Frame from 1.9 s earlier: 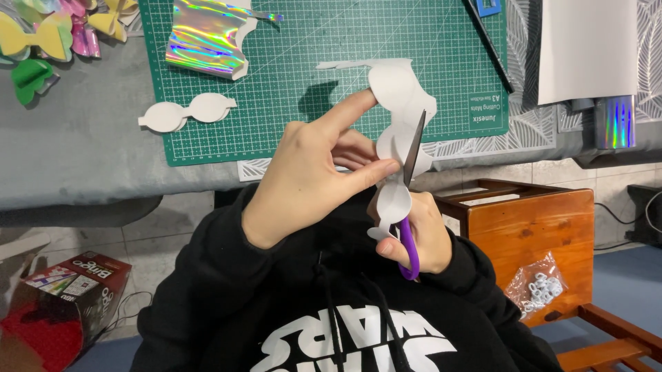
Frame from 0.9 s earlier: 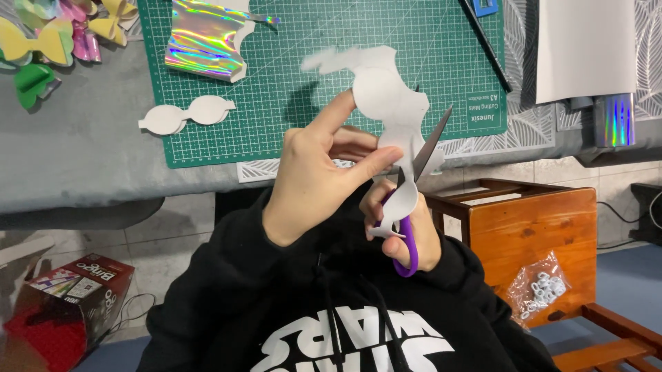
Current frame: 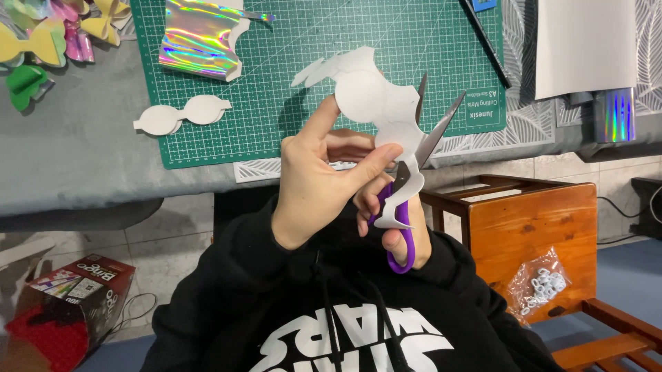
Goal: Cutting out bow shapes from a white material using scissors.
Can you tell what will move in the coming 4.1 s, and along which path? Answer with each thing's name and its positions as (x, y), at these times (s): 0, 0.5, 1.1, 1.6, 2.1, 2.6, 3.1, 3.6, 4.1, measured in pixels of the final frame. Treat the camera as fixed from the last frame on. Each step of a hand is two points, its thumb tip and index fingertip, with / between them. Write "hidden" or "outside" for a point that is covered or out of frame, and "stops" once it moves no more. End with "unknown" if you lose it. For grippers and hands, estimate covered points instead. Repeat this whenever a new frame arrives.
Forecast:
purple-handled scissors: (408, 184) (413, 184) (413, 186) (414, 191) (410, 195) (409, 194) (410, 197) stops
left hand: (393, 150)/(375, 100) (391, 152)/(370, 93) (399, 161)/(380, 82) (395, 162)/(375, 75) (390, 166)/(370, 76) (393, 169)/(372, 84) (389, 171)/(375, 76) (388, 170)/(375, 82) (387, 174)/(378, 87)
right hand: (395, 242)/(373, 210) (397, 245)/(380, 220) (400, 250)/(381, 213) (403, 249)/(383, 227) (389, 253)/(386, 232) (399, 253)/(386, 223) (398, 253)/(391, 227) (396, 255)/(395, 233) (396, 258)/(403, 231)

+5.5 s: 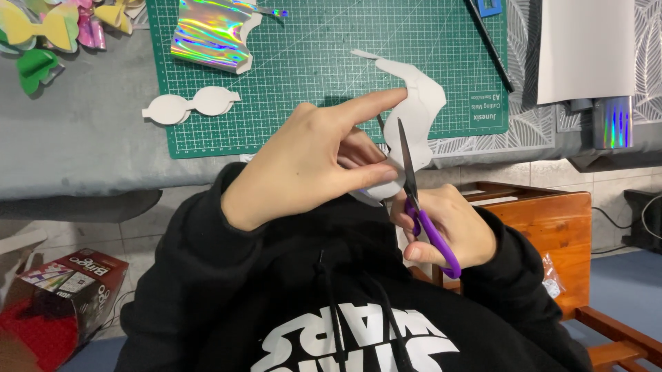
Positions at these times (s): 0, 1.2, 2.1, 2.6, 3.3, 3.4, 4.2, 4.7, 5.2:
purple-handled scissors: (414, 199) (417, 200) (414, 199) (405, 201) (401, 201) stops
white strip of bow shapes with holographic back: (412, 134) (415, 137) (415, 138) (412, 136) (404, 135) (401, 138) (399, 136) stops
left hand: (389, 173)/(402, 91) (393, 180)/(419, 100) (386, 161)/(409, 101) (385, 168)/(405, 98) (390, 174)/(391, 93) (387, 174)/(395, 95) (388, 182)/(385, 102) (389, 184)/(388, 108) (391, 169)/(385, 108)
right hand: (407, 257)/(415, 230) (413, 258)/(432, 226) (409, 258)/(426, 230) (406, 255)/(410, 237) (389, 253)/(387, 235) (390, 257)/(389, 238) (385, 257)/(374, 241) (382, 253)/(371, 232) (373, 252)/(374, 231)

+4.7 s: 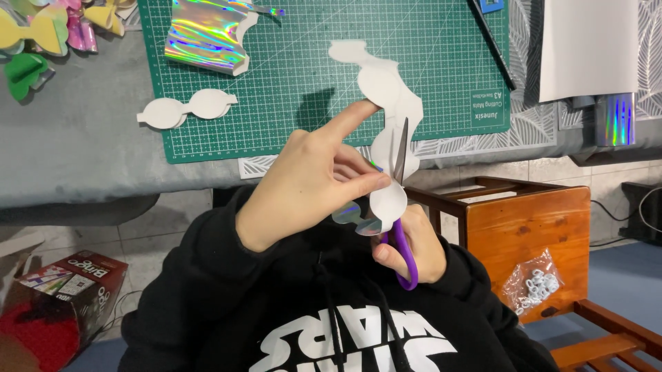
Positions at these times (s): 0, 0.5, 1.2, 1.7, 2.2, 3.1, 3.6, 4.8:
purple-handled scissors: (396, 206) (395, 205) (397, 202) (397, 201) (404, 197) (405, 195) (408, 195) (410, 197)
left hand: (385, 183)/(384, 106) (387, 168)/(380, 106) (389, 168)/(383, 105) (388, 169)/(383, 104) (392, 160)/(382, 107) (395, 167)/(383, 116) (389, 171)/(381, 116) (387, 176)/(385, 85)
right hand: (378, 253)/(368, 231) (370, 252)/(371, 230) (373, 249)/(367, 221) (373, 249)/(356, 210) (379, 247)/(375, 223) (384, 254)/(364, 217) (390, 258)/(365, 224) (399, 261)/(384, 241)

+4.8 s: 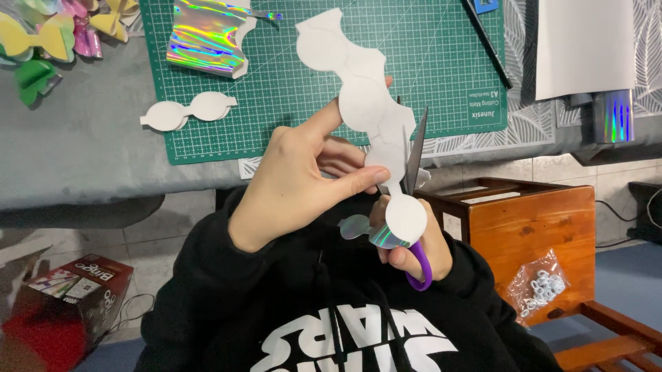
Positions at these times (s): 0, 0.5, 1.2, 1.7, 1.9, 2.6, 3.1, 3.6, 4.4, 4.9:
white strip of bow shapes with holographic back: (385, 132) (392, 131) (389, 134) (393, 129) (397, 130) (401, 127) (406, 128) (414, 132) (419, 134) (418, 138)
left hand: (384, 174)/(382, 85) (389, 175)/(360, 84) (383, 179)/(375, 85) (386, 170)/(372, 82) (388, 178)/(377, 86) (382, 180)/(385, 88) (385, 179)/(396, 91) (386, 188)/(402, 101) (384, 178)/(413, 95) (382, 183)/(415, 101)
right hand: (398, 260)/(383, 240) (407, 260)/(376, 221) (400, 259)/(393, 241) (392, 257)/(396, 237) (402, 261)/(385, 234) (401, 269)/(408, 241) (412, 266)/(411, 234) (415, 272)/(426, 241) (413, 264)/(421, 229) (412, 265)/(435, 232)

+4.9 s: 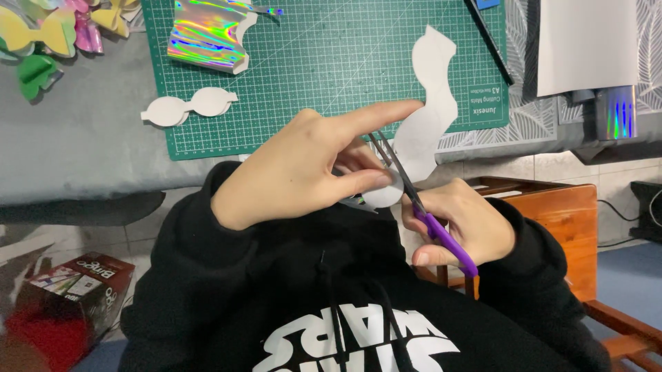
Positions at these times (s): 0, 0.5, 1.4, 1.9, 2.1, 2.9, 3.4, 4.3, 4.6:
purple-handled scissors: (416, 200) (413, 201) (396, 193) (398, 194) (399, 193) (399, 192) (403, 193) stops
white strip of bow shapes with holographic back: (419, 136) (413, 138) (388, 136) (391, 137) (392, 135) (393, 130) (397, 130) stops
left hand: (383, 181)/(416, 99) (382, 183)/(406, 109) (381, 161)/(366, 133) (381, 158)/(373, 158) (382, 157)/(379, 157) (387, 142)/(383, 141) (392, 147)/(388, 147) (395, 152)/(389, 155) (396, 152)/(391, 157)
right hand: (413, 264)/(436, 231) (407, 262)/(434, 232) (375, 241)/(387, 222) (381, 245)/(396, 231) (377, 242)/(392, 229) (375, 243)/(386, 226) (376, 241)/(381, 221) stops

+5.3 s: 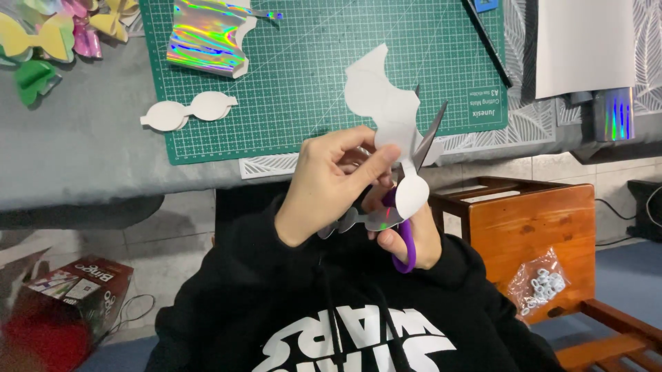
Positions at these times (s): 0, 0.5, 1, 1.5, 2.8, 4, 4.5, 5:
left hand: (395, 154)/(384, 162) (395, 159)/(382, 167) (393, 155)/(379, 164) (392, 149)/(362, 164) (396, 147)/(384, 144) (395, 156)/(388, 156) (399, 161)/(391, 160) (395, 165)/(385, 163)
right hand: (383, 241)/(373, 223) (387, 246)/(366, 211) (386, 241)/(372, 200) (383, 239)/(386, 223) (390, 238)/(393, 225) (391, 247)/(399, 228) (402, 249)/(399, 225) (398, 251)/(411, 231)

